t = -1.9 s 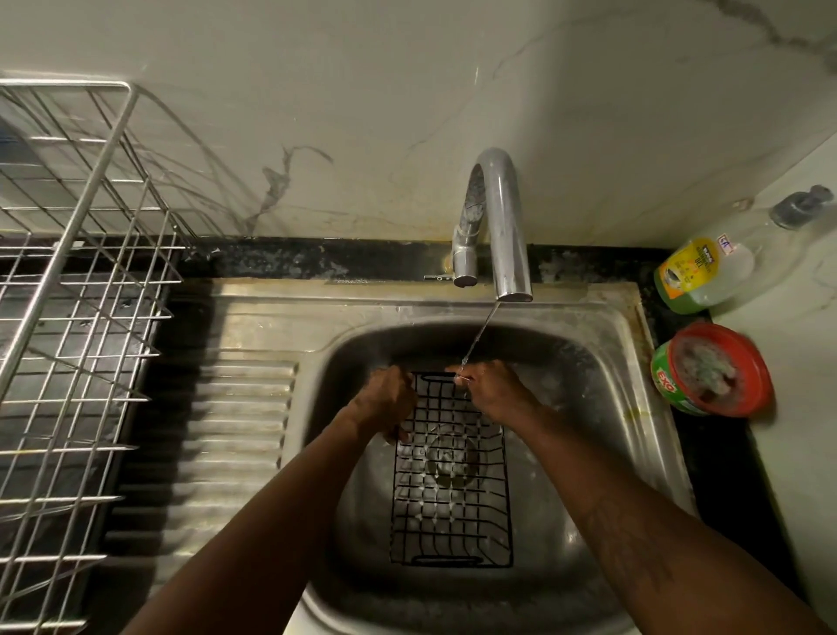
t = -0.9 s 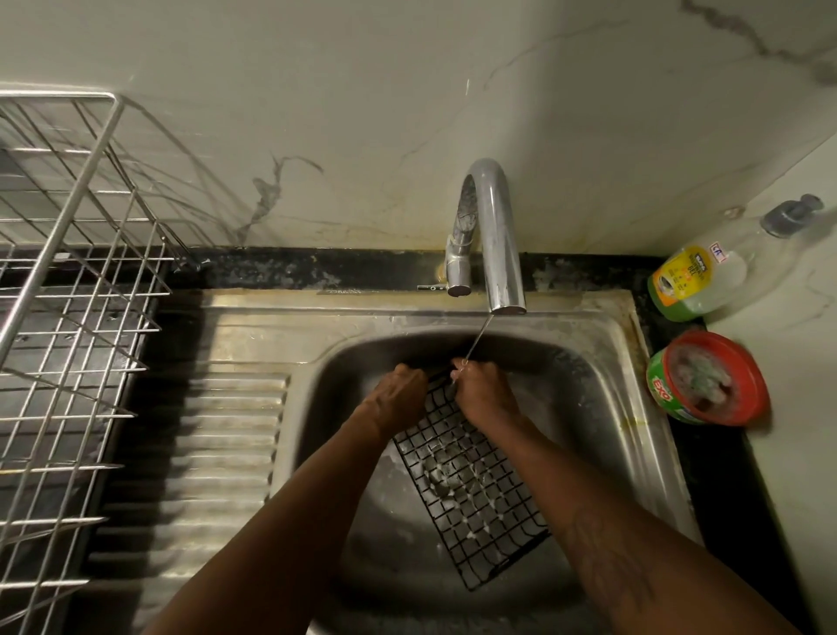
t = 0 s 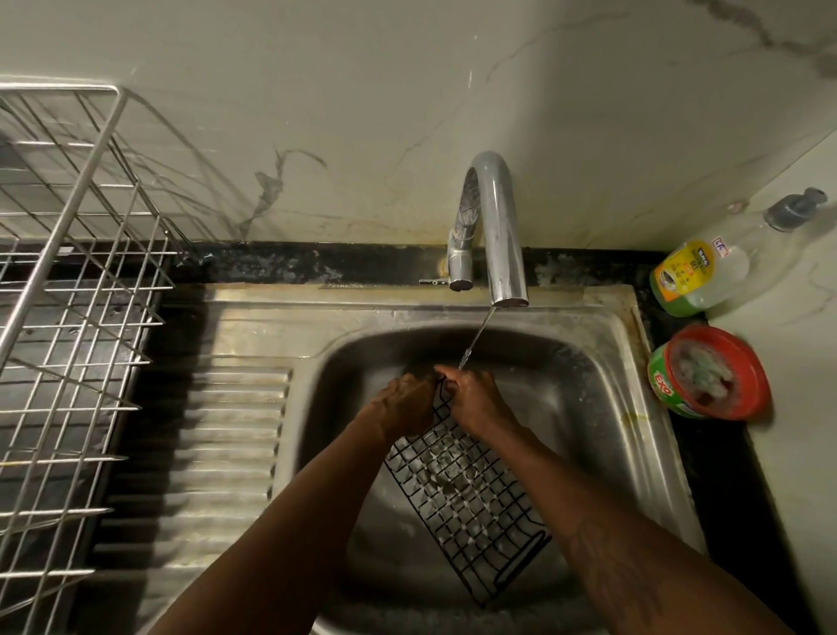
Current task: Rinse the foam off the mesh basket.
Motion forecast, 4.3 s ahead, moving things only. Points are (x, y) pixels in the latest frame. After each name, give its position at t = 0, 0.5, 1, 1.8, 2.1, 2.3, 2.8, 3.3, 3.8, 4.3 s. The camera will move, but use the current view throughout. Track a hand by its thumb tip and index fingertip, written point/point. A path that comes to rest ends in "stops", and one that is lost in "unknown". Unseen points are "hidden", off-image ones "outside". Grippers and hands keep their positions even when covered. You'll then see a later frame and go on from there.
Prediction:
black wire mesh basket: (467, 491) (467, 471) (483, 454) (486, 467) (477, 445) (461, 416) (462, 420) (469, 424) (476, 424) (462, 410)
left hand: (424, 405)/(439, 383) (418, 399)/(418, 389) (420, 392)/(408, 409) (422, 404)/(421, 409) (404, 401)/(401, 411) (386, 409)/(386, 411) (385, 414)/(387, 418) (392, 408)/(392, 417) (399, 408)/(396, 413) (389, 391)/(390, 394)
right hand: (457, 400)/(435, 365) (441, 390)/(439, 388) (458, 385)/(456, 373) (464, 385)/(443, 376) (458, 382)/(449, 374) (471, 369)/(462, 357) (464, 391)/(460, 388) (471, 375)/(443, 351) (398, 390)/(376, 350) (473, 363)/(465, 353)

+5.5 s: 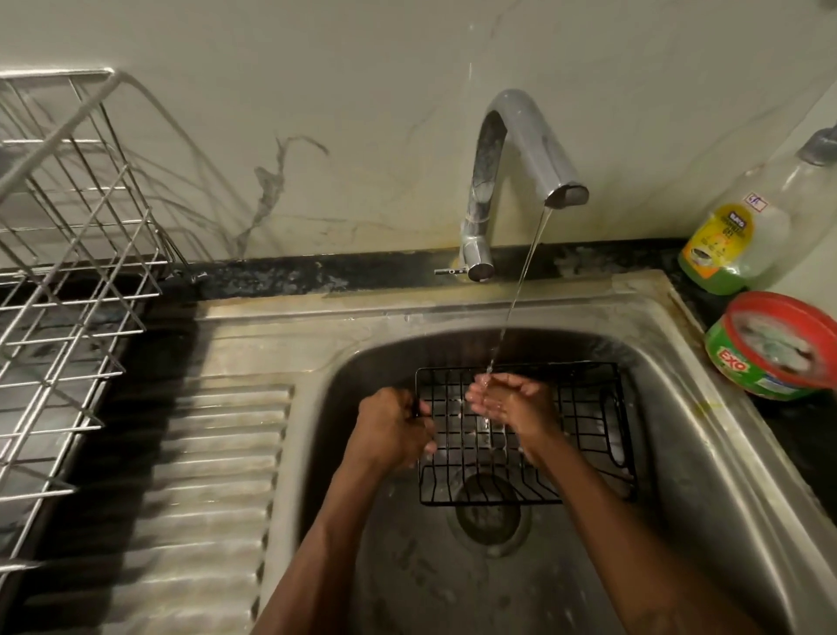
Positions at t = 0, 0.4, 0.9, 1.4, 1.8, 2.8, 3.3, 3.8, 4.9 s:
black wire mesh basket: (523, 433) (531, 438) (515, 439) (490, 426) (471, 425) (486, 421) (514, 432) (515, 442) (501, 432)
left hand: (424, 423)/(424, 419) (428, 424)/(430, 422) (415, 427)/(416, 421) (406, 400)/(408, 400) (398, 391)/(400, 396) (407, 394)/(410, 401) (419, 425)/(415, 422) (409, 427)/(412, 422) (404, 422)/(404, 423)
right hand: (477, 390)/(474, 382) (466, 397)/(461, 386) (475, 390)/(470, 384) (482, 388)/(476, 388) (486, 385)/(477, 394) (473, 397)/(465, 399) (480, 374)/(473, 374) (454, 386)/(446, 378) (484, 398)/(481, 383)

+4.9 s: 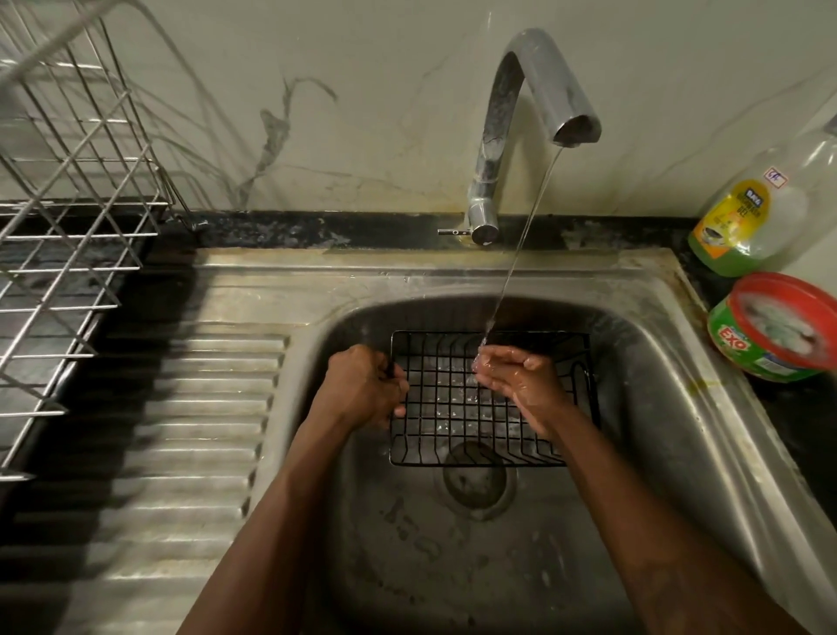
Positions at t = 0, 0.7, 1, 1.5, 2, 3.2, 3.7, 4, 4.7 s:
left hand: (398, 383)/(397, 383) (390, 378)/(392, 378) (400, 369)/(398, 372) (403, 356)/(405, 365) (404, 357)/(406, 364) (406, 372)/(404, 374) (404, 369)/(402, 373) (406, 371)/(404, 375) (407, 356)/(408, 363)
right hand: (479, 366)/(479, 352) (486, 432)/(480, 429) (509, 373)/(507, 383) (511, 400)/(519, 397) (499, 367)/(497, 377) (456, 401)/(452, 411) (475, 413)/(478, 424) (500, 348)/(498, 353) (455, 377)/(449, 369)

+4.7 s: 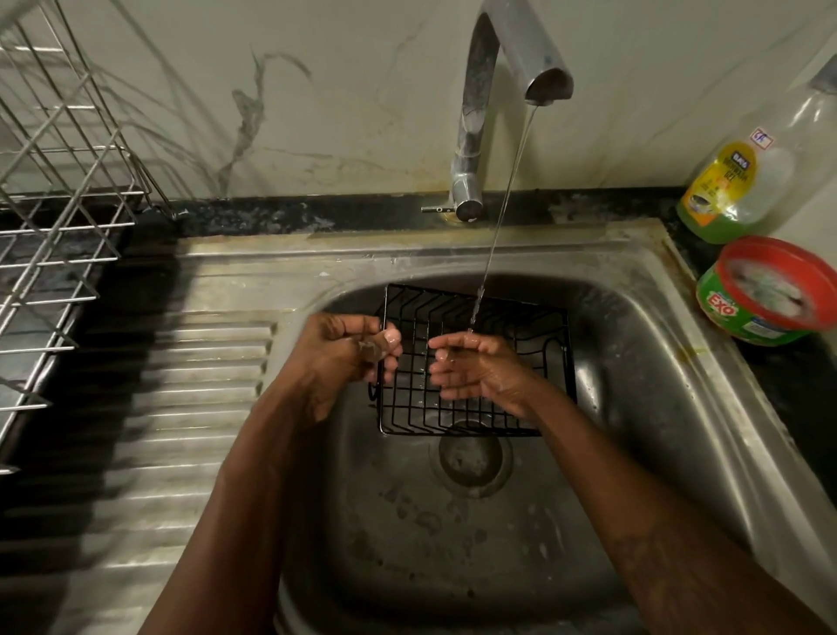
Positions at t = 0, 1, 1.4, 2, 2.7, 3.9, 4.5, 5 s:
black wire mesh basket: (476, 365) (499, 386) (512, 378) (517, 367) (509, 371) (507, 363) stops
left hand: (395, 338)/(397, 345) (395, 346)/(400, 362) (421, 330)/(420, 347) (467, 276)/(456, 319) (445, 285)/(434, 333) (482, 314)/(476, 334) (447, 271)/(433, 323) (495, 325)/(491, 338)
right hand: (446, 358)/(440, 350) (465, 354)/(472, 364) (459, 304)/(492, 350) (494, 290)/(502, 327) (488, 284)/(503, 323) (487, 273)/(500, 304) (491, 268)/(499, 304) (504, 264)/(501, 293)

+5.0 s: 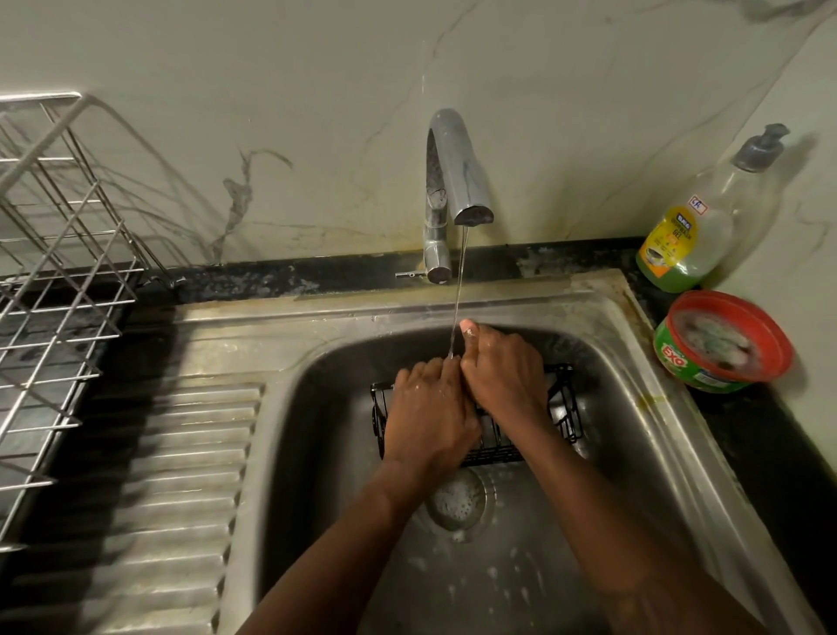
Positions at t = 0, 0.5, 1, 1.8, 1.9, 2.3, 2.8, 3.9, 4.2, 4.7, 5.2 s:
black wire mesh basket: (476, 416) (469, 414) (438, 419) (413, 409) (416, 399) (443, 388) (438, 373) (459, 380) (410, 381) (458, 376) (465, 374)
left hand: (465, 380)/(463, 390) (437, 331)/(429, 364) (390, 332)/(387, 377) (389, 322)/(403, 377) (388, 319)/(403, 368) (399, 313)/(412, 352) (384, 303)/(411, 339) (407, 296)/(423, 319) (353, 316)/(360, 338) (399, 304)/(413, 326) (412, 299)/(421, 332)
right hand: (473, 320)/(473, 344) (459, 393)/(458, 371) (412, 352)/(417, 366) (401, 321)/(424, 348) (411, 320)/(423, 337) (460, 275)/(461, 323) (415, 282)/(451, 342) (456, 296)/(469, 326) (378, 323)/(399, 325) (412, 308)/(421, 312) (430, 327)/(456, 362)

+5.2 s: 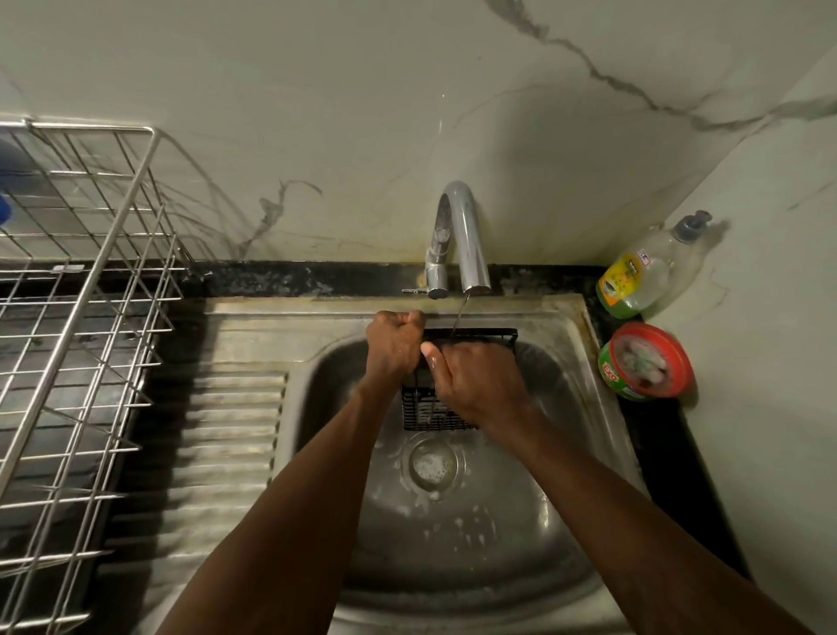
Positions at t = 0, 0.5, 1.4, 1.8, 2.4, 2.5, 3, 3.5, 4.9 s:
black wire mesh basket: (454, 378) (433, 377) (454, 382) (459, 389) (442, 390) (431, 386) (421, 389) (419, 390) (436, 370)
left hand: (415, 313)/(420, 340) (386, 324)/(401, 331) (404, 312)/(416, 349) (409, 311)/(422, 344) (384, 302)/(389, 346) (370, 303)/(377, 348) (359, 308)/(362, 354) (351, 310)/(358, 352) (376, 319)/(394, 352)
right hand: (431, 343)/(448, 370) (401, 316)/(419, 328) (432, 309)/(434, 355) (433, 326)/(434, 363) (409, 331)/(405, 354) (385, 335)/(382, 342) (457, 328)/(456, 368) (447, 350)/(454, 360) (403, 315)/(427, 345)

